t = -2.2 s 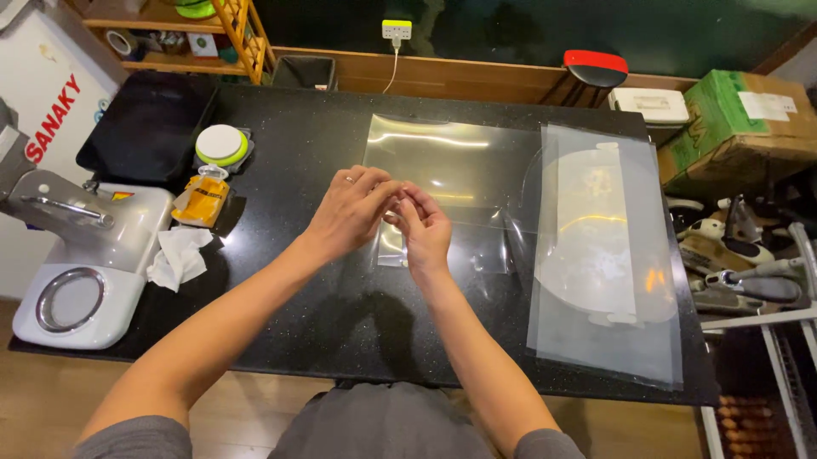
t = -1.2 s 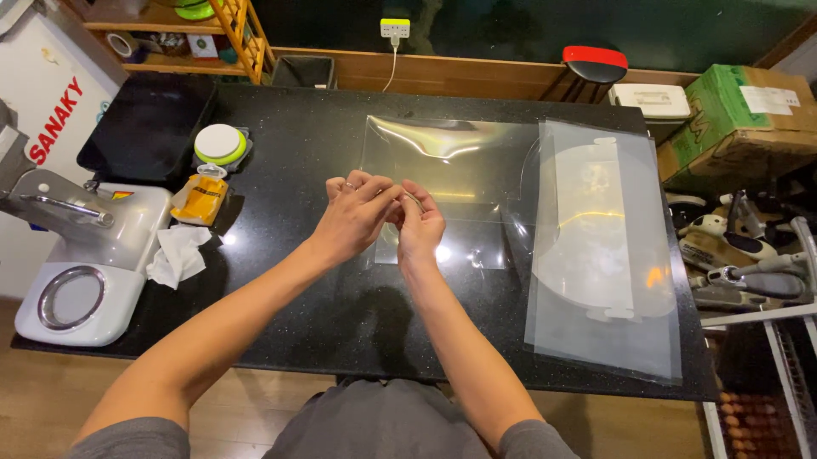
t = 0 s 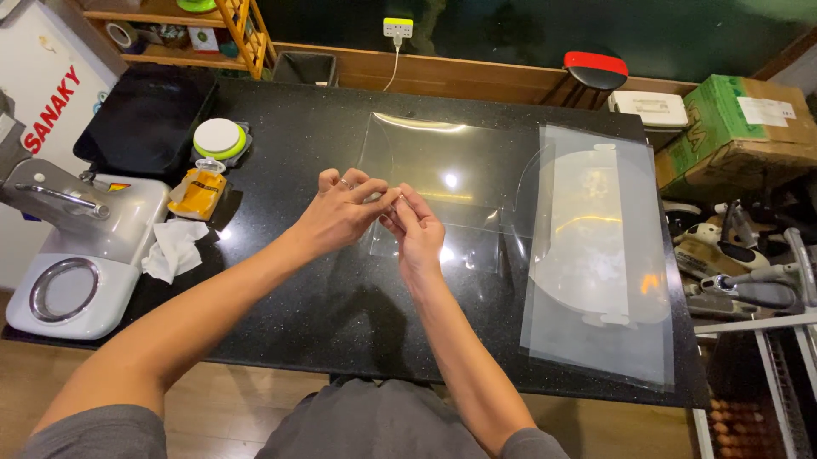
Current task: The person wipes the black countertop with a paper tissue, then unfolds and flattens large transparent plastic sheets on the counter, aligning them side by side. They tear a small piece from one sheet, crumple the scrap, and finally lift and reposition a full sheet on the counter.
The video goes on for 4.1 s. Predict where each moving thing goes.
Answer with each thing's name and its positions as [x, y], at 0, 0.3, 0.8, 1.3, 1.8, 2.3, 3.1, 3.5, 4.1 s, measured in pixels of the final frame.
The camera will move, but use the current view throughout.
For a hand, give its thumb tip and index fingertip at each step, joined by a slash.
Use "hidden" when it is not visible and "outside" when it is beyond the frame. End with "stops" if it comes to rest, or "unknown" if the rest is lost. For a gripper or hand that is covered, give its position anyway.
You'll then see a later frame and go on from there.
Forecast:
left hand: [377, 214]/[396, 193] [382, 215]/[397, 195] [385, 209]/[396, 185] [394, 219]/[399, 207] [395, 220]/[398, 203] [389, 216]/[393, 200] stops
right hand: [402, 202]/[402, 186] [403, 204]/[403, 185] [400, 202]/[403, 180] [406, 216]/[396, 217] [407, 212]/[393, 218] stops

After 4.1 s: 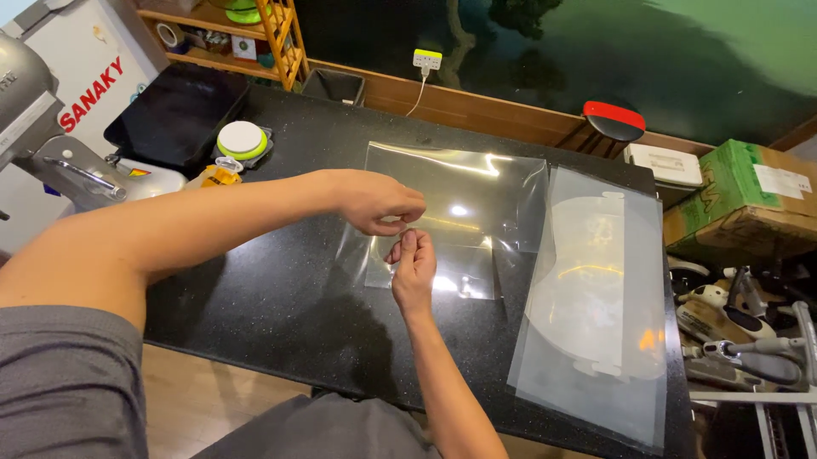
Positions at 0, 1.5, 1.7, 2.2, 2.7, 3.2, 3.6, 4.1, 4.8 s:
clear plastic folding box: [446, 223] [407, 213] [390, 218] [385, 231] [383, 223] [390, 228] [388, 228] [372, 205] [361, 211]
left hand: [400, 231]/[400, 219] [313, 204]/[319, 203] [309, 262]/[304, 235] [328, 306]/[307, 259] [299, 295]/[290, 257] [305, 142]/[330, 156] [312, 146]/[329, 173] [366, 141]/[364, 139] [308, 174]/[296, 190]
right hand: [409, 234]/[398, 238] [496, 207]/[504, 199] [465, 267]/[480, 242] [437, 313]/[452, 284] [459, 296]/[465, 275] [461, 147]/[448, 163] [472, 150]/[458, 173] [407, 146]/[412, 145] [426, 174]/[434, 195]

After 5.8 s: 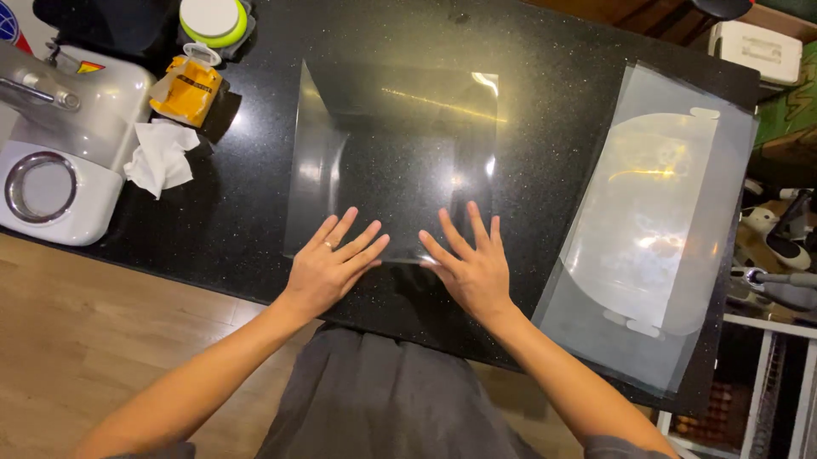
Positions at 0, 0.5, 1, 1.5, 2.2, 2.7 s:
clear plastic folding box: [393, 168] [402, 160] [394, 157] [387, 150] [317, 65] outside
left hand: [380, 271]/[385, 233] [323, 255]/[317, 217] [324, 256]/[302, 208] [310, 243]/[304, 216] [216, 141]/[214, 114] outside
right hand: [426, 266]/[421, 231] [451, 267]/[450, 233] [472, 246]/[502, 202] [469, 221]/[488, 195] [402, 154]/[428, 124] outside

